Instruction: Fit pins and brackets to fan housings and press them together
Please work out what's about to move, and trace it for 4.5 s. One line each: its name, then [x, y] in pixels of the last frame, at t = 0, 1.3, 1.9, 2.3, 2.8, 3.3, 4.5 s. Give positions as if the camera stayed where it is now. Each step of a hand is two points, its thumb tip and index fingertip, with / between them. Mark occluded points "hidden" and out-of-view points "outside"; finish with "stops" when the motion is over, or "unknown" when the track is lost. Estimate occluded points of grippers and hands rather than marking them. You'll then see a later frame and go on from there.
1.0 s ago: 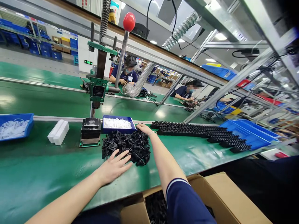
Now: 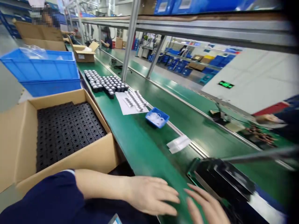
bunch of black fan housings: hidden [97, 84] [98, 88] [97, 87] [99, 87] [99, 87] [122, 119]
left hand: [165, 217]/[174, 213] [99, 86]/[95, 81] [103, 81]/[101, 79] [100, 78]/[98, 77] [104, 81]/[102, 80] [102, 82]/[101, 81] [123, 107]/[120, 103]
right hand: [184, 197]/[181, 187] [107, 116]/[108, 111] [106, 117]/[108, 111] [107, 117]/[108, 111] [108, 117]/[107, 112] [108, 118]/[107, 113] [140, 118]/[140, 116]

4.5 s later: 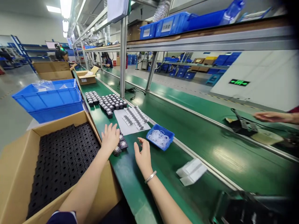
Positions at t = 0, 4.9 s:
bunch of black fan housings: [119, 143] [170, 195]
left hand: [118, 130]/[117, 125] [124, 133]/[126, 124]
right hand: [137, 143]/[137, 139] [120, 184]/[119, 175]

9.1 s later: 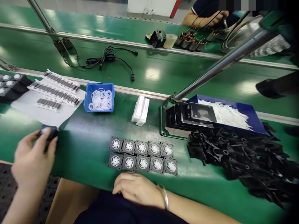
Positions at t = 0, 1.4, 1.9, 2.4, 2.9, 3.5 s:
black fan housing with white impeller: [47, 131] [83, 135] [91, 136] [91, 135] [91, 135] [107, 145]
black fan housing with white impeller: [43, 139] [80, 145] [87, 148] [83, 155] [87, 153] [104, 162]
left hand: [57, 140]/[51, 127] [86, 137]/[80, 132] [96, 143]/[79, 130] [90, 156]/[73, 143] [98, 155]/[80, 135] [115, 170]/[110, 139]
right hand: [120, 191]/[113, 195] [124, 194]/[116, 203] [125, 195]/[117, 204] [125, 194]/[117, 204] [124, 196]/[117, 205] [124, 200]/[117, 210]

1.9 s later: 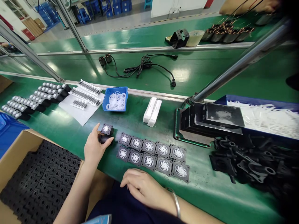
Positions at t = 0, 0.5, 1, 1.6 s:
black fan housing with white impeller: [107, 129] [106, 129] [106, 129] [117, 137]
black fan housing with white impeller: [103, 139] [100, 144] [102, 142] [113, 150]
left hand: [110, 136]/[98, 124] [104, 145]/[93, 133] [111, 145]/[98, 127] [120, 157]/[120, 132]

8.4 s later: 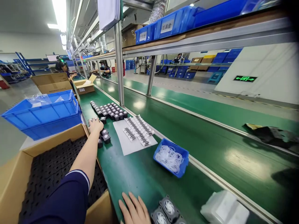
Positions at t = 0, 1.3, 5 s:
bunch of black fan housings: [101, 133] [127, 170] [127, 164]
left hand: [102, 122]/[99, 119] [120, 148]/[121, 139] [105, 120]/[98, 113]
right hand: [122, 215]/[118, 203] [119, 221]/[126, 193] unknown

